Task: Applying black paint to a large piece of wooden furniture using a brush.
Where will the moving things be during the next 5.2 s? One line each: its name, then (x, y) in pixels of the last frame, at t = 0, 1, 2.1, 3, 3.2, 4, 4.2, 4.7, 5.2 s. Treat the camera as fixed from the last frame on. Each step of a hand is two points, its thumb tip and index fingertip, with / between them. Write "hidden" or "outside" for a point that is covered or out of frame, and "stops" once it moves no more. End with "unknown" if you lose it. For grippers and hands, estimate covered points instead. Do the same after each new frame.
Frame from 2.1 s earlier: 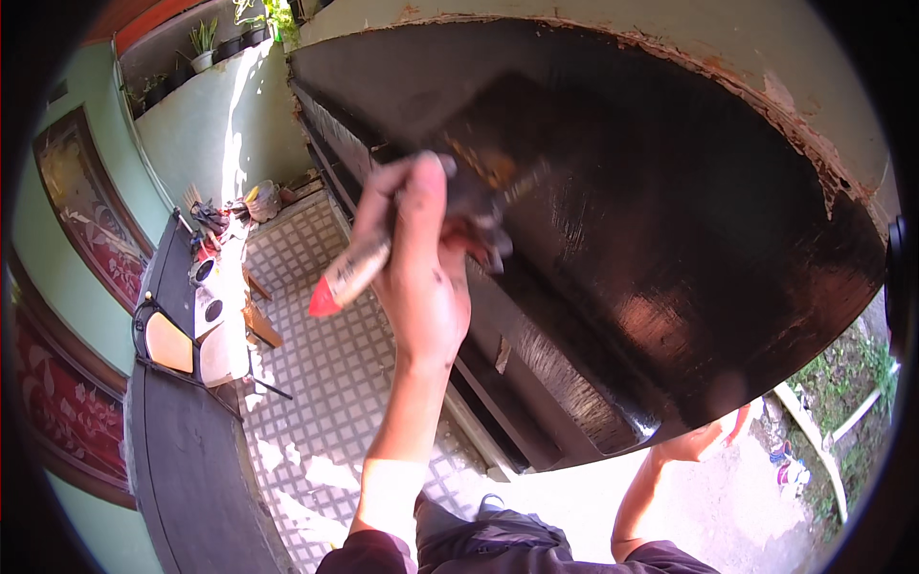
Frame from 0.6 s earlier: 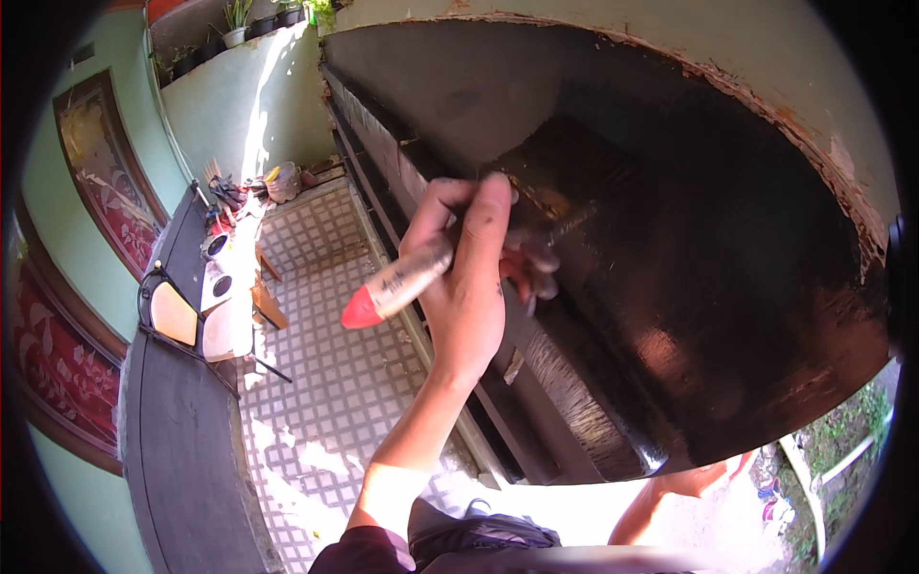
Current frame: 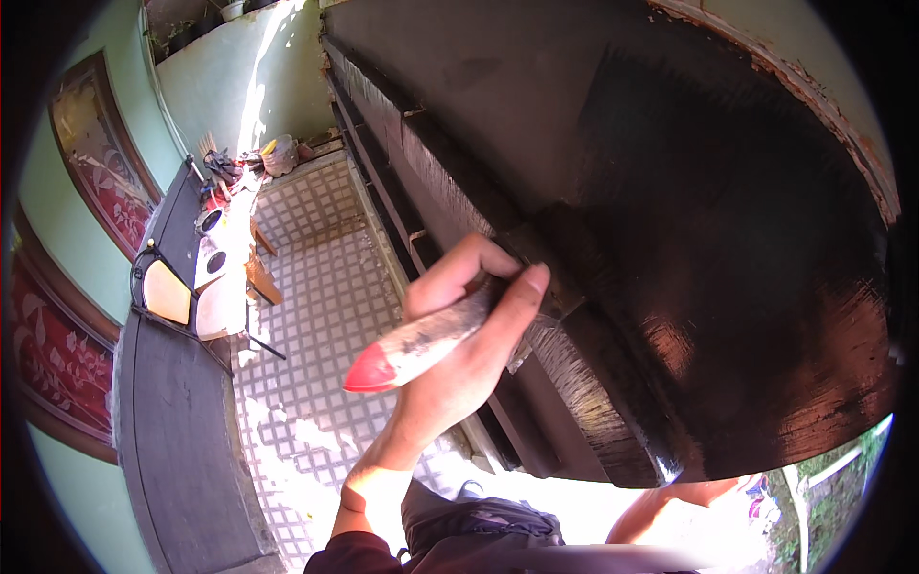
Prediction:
paintbrush with red-tipped wooden handle: (485, 301) (513, 180) (348, 345) (509, 435) (573, 392) (629, 242) (617, 218) (603, 219) (574, 197)
left hand: (535, 272)/(517, 295) (563, 136)/(561, 209) (373, 366)/(355, 328) (379, 306)/(410, 309) (426, 141)/(462, 132) (503, 103)/(545, 107) (497, 106)/(541, 109) (500, 102)/(543, 104) (498, 94)/(541, 91)
right hand: (690, 391)/(715, 401) (709, 403)/(731, 413) (629, 543)/(649, 525) (431, 456)/(513, 467) (475, 415)/(597, 433) (589, 255)/(664, 265) (547, 232)/(669, 260) (569, 219)/(671, 240) (520, 192)/(628, 234)

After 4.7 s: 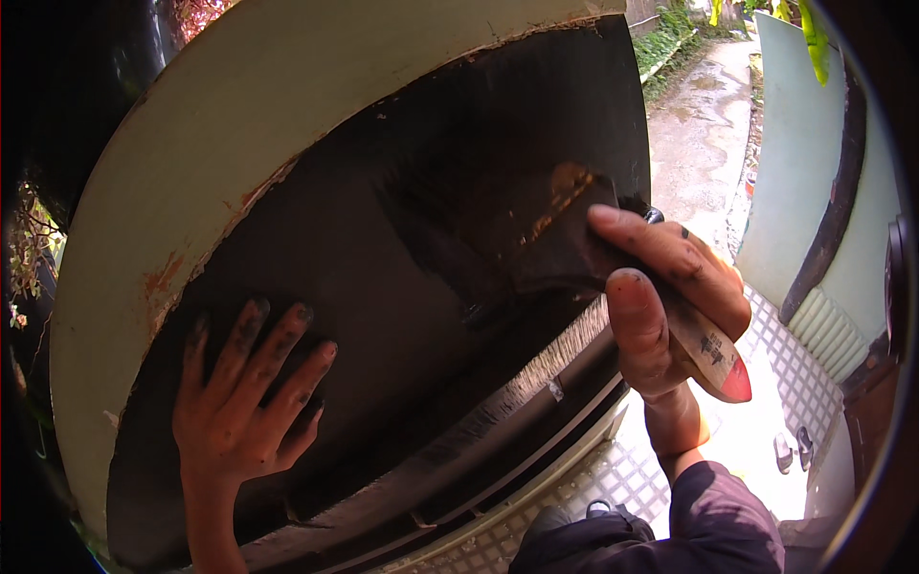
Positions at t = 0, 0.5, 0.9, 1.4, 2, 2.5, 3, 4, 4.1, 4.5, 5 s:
paintbrush with red-tipped wooden handle: (586, 247) (566, 271) (523, 313) (527, 320) (544, 243) (621, 409) (545, 509) outside outside outside outside
left hand: (297, 407)/(321, 349) (299, 401)/(312, 343) (298, 410)/(307, 356) (291, 397)/(307, 351) (290, 380)/(305, 348) (273, 400)/(286, 374) outside outside outside outside outside
right hand: (597, 271)/(602, 194) (594, 305)/(588, 231) (562, 340)/(554, 285) (568, 343)/(557, 290) (561, 283)/(544, 227) (681, 441)/(648, 393) (565, 515)/(551, 505) outside outside outside outside

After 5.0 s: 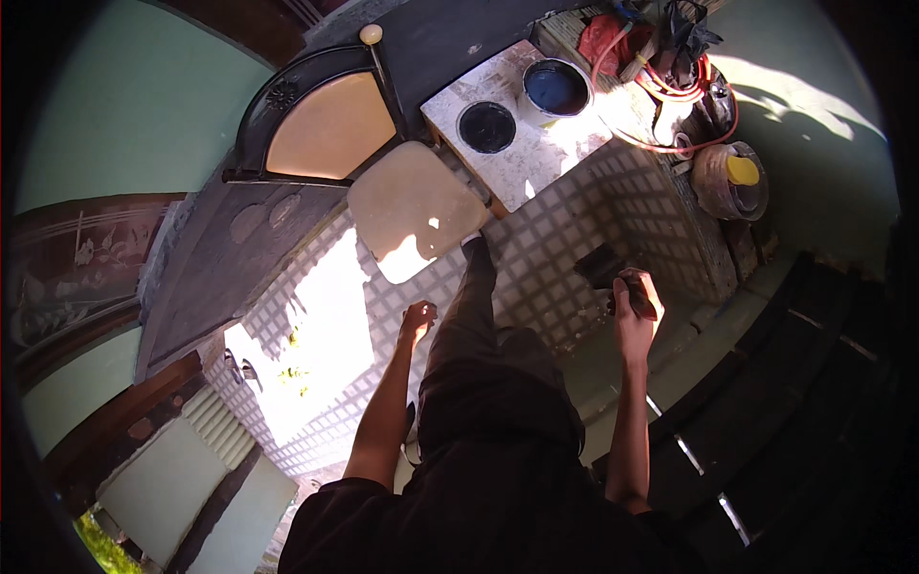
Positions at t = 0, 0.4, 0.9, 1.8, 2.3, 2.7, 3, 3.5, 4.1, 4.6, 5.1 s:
paintbrush with red-tipped wooden handle: (617, 280) (553, 167) (537, 148) (535, 144) (544, 143) (530, 134) (533, 142) (535, 144) (531, 138) (536, 131) (535, 143)
left hand: (437, 307)/(439, 308) (483, 212)/(484, 207) (488, 175)/(473, 150) (489, 178)/(477, 150) (489, 178)/(476, 150) (490, 177)/(478, 149) (491, 177)/(478, 149) (500, 173)/(477, 150) (501, 169)/(475, 151) stops
right hand: (626, 285)/(627, 282) (556, 169)/(559, 166) (540, 148)/(542, 148) (538, 145)/(541, 144) (557, 142)/(554, 143) (539, 147)/(533, 134) (550, 159)/(533, 146) (550, 159)/(533, 147) (550, 151)/(530, 141) (542, 132)/(538, 128) (542, 143)/(540, 143)

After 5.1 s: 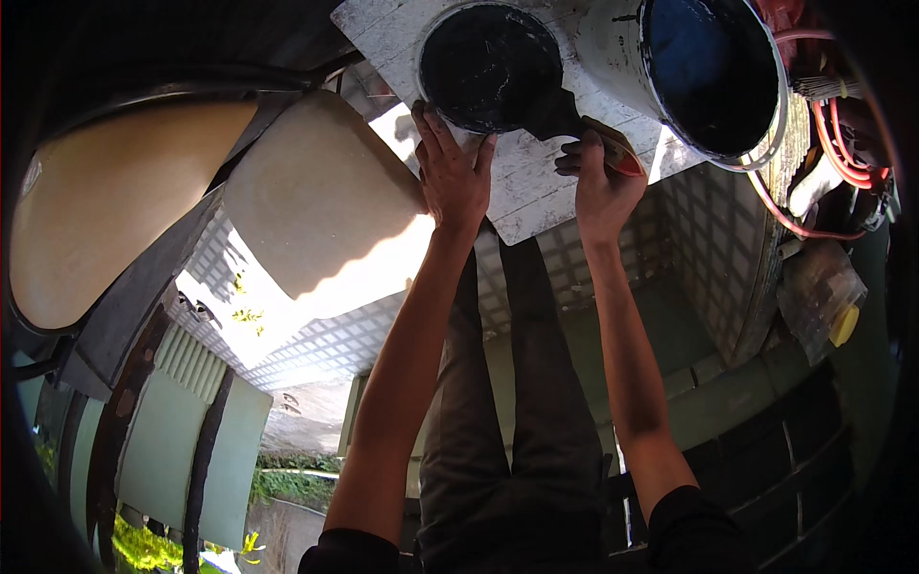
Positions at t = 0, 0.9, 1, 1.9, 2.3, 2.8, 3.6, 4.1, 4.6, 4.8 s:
paintbrush with red-tipped wooden handle: (574, 125) (571, 108) (573, 108) (625, 115) (598, 116) (581, 125) (564, 139) (580, 117) (559, 130) (571, 138)
right hand: (594, 135)/(586, 124) (574, 120)/(586, 116) (572, 120)/(585, 116) (640, 135)/(641, 115) (614, 167)/(603, 132) (604, 165)/(584, 139) (590, 174)/(569, 152) (592, 149)/(589, 125) (587, 148)/(579, 136) (595, 157)/(590, 144)

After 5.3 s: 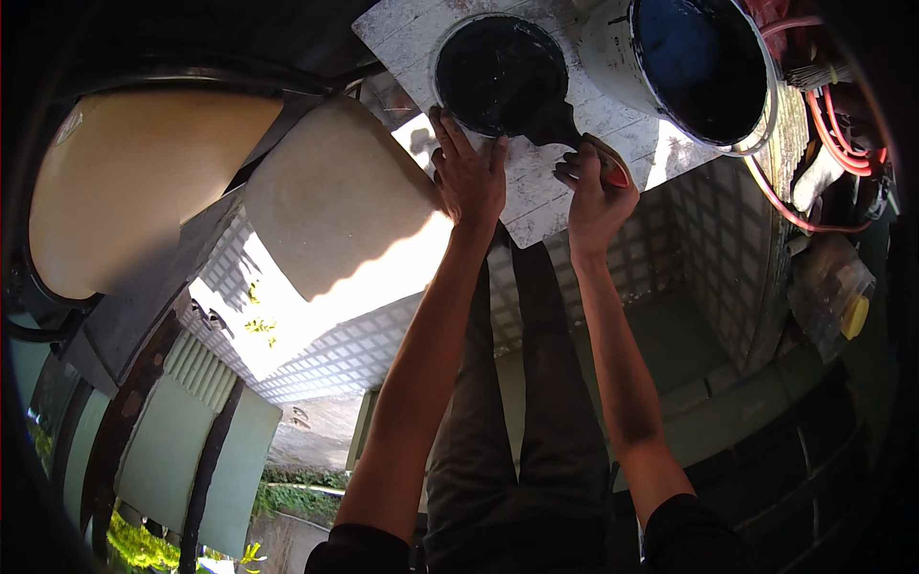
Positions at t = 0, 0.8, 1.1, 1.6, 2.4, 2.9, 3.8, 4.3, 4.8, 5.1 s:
paintbrush with red-tipped wooden handle: (567, 133) (678, 442) (648, 509) outside outside outside outside outside outside outside
left hand: (509, 141)/(440, 115) (380, 303)/(367, 265) (349, 268)/(347, 224) (593, 345)/(609, 320) outside outside outside stops
right hand: (591, 148)/(584, 139) (720, 451)/(689, 466) (636, 518)/(624, 525) outside outside outside outside outside outside outside

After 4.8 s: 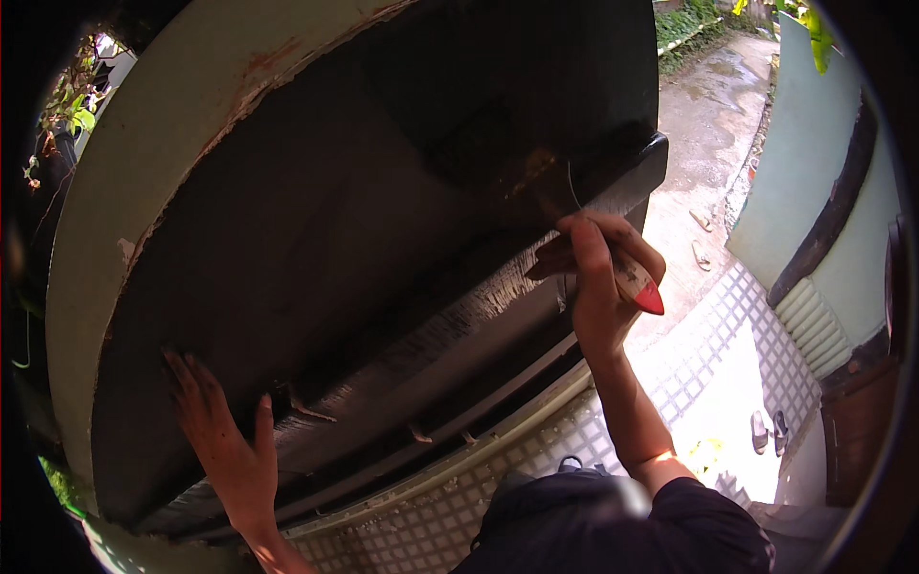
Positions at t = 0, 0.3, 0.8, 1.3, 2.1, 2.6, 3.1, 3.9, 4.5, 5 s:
paintbrush with red-tipped wooden handle: (553, 201) (585, 259) (584, 266) (686, 152) (617, 117) (529, 147) (506, 168) (435, 99) (474, 154) (472, 256)
right hand: (581, 230)/(563, 226) (610, 269)/(591, 267) (598, 269)/(591, 266) (697, 140)/(687, 131) (605, 93)/(608, 86) (503, 135)/(518, 130) (468, 131)/(514, 155) (410, 37)/(461, 56) (462, 191)/(469, 140) (490, 281)/(487, 252)

